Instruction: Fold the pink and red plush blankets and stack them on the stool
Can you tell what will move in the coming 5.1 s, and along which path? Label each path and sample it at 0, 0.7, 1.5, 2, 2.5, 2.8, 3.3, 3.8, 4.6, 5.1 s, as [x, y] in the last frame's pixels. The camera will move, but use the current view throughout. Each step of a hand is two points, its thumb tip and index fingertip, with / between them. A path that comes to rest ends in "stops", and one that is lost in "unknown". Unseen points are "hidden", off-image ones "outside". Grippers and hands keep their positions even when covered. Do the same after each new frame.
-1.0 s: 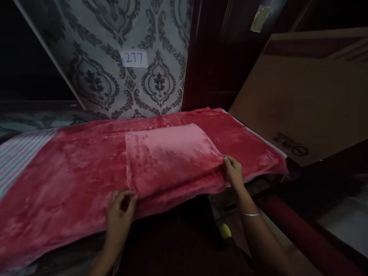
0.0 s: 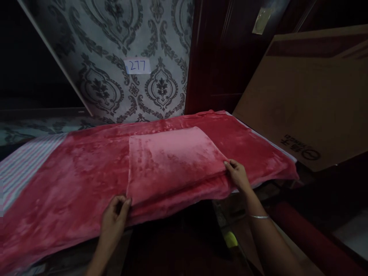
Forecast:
left hand: [131, 198]/[126, 207] [156, 180]/[149, 165] [160, 155]/[154, 143] [155, 147]/[145, 140] [155, 147]/[146, 139] [154, 147]/[144, 139] [156, 145]/[146, 137] [157, 144]/[148, 136] [146, 173]/[140, 160] unknown
right hand: [224, 162]/[223, 165] [215, 155]/[212, 152] [199, 140]/[201, 133] [197, 136]/[198, 134] [190, 128]/[191, 130] [195, 132]/[195, 131] [206, 143]/[205, 142] [216, 151]/[212, 148] [220, 157]/[218, 158] [220, 156]/[216, 153]

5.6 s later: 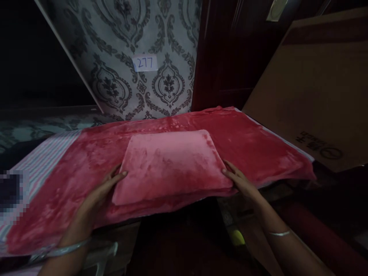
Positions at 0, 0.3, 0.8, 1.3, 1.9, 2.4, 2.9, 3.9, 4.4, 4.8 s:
left hand: [126, 168]/[124, 161] [133, 142]/[138, 149] unknown
right hand: [220, 167]/[219, 158] [210, 142]/[209, 139] [198, 130]/[201, 130] [206, 131]/[206, 134] [204, 131]/[203, 134] [203, 136]/[202, 138] [195, 132]/[198, 127] [185, 139]/[187, 134] stops

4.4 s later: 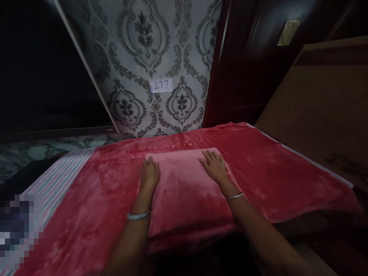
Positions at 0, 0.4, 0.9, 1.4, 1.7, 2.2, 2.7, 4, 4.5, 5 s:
left hand: [156, 163]/[150, 157] [156, 160]/[149, 156] [157, 161]/[151, 157] [168, 186]/[161, 170] [166, 190]/[160, 176] [151, 229]/[153, 204] [139, 223]/[148, 206] [184, 202]/[177, 184] [156, 186]/[148, 172] [171, 161]/[166, 155]
right hand: [202, 159]/[203, 152] [201, 158]/[202, 152] [202, 160]/[203, 152] [217, 180]/[214, 168] [221, 186]/[217, 175] [233, 215]/[230, 191] [247, 207]/[229, 190] [209, 204]/[204, 187] [213, 180]/[209, 169] [198, 159]/[198, 153]

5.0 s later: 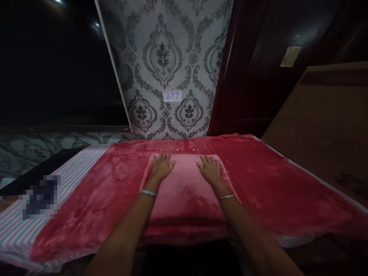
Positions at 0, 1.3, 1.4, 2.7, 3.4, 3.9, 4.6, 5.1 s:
left hand: [173, 161]/[170, 155] [173, 191]/[172, 175] [172, 192]/[171, 177] [134, 212]/[144, 197] [162, 205]/[169, 190] [195, 205]/[194, 188] [190, 219]/[196, 204] [193, 219]/[195, 205]
right hand: [198, 162]/[200, 157] [192, 190]/[191, 176] [193, 193]/[193, 179] [245, 214]/[231, 196] [228, 209]/[219, 192] [205, 200]/[200, 187] [183, 177]/[180, 166] [180, 164]/[181, 158]

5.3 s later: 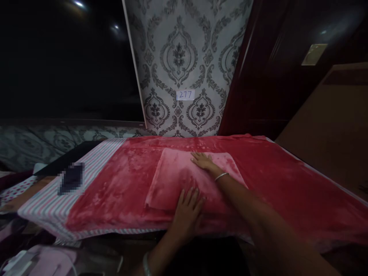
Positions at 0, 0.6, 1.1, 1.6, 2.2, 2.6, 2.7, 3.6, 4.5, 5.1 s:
left hand: [198, 212]/[205, 198] [181, 206]/[182, 192] [181, 207]/[182, 192] [167, 199]/[168, 186] [165, 197]/[166, 184] [167, 192]/[167, 181] [176, 189]/[177, 178] [230, 156]/[226, 154] [211, 167]/[214, 160] [208, 156]/[209, 152]
right hand: [191, 158]/[191, 153] [172, 164]/[171, 155] [173, 157]/[173, 153] [160, 173]/[160, 163] [157, 158]/[158, 152] [204, 187]/[201, 174] [211, 192]/[208, 178] [213, 201]/[212, 182] [203, 191]/[199, 178] [205, 191]/[200, 178]

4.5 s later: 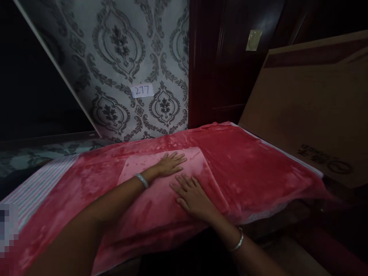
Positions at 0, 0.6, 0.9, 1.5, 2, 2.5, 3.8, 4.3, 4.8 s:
left hand: [182, 168]/[186, 160] [179, 157]/[180, 152] [174, 165]/[181, 163] [158, 157]/[161, 156] [151, 169]/[154, 161] [144, 162]/[144, 157] [166, 182]/[169, 170] [119, 214]/[114, 198] [119, 201]/[116, 186]
right hand: [175, 200]/[170, 186] [178, 199]/[172, 185] [159, 204]/[150, 195] [152, 212]/[143, 196] [125, 226]/[118, 210] [121, 232]/[116, 215] [200, 194]/[199, 181] [215, 188]/[219, 175] [217, 184]/[218, 170]

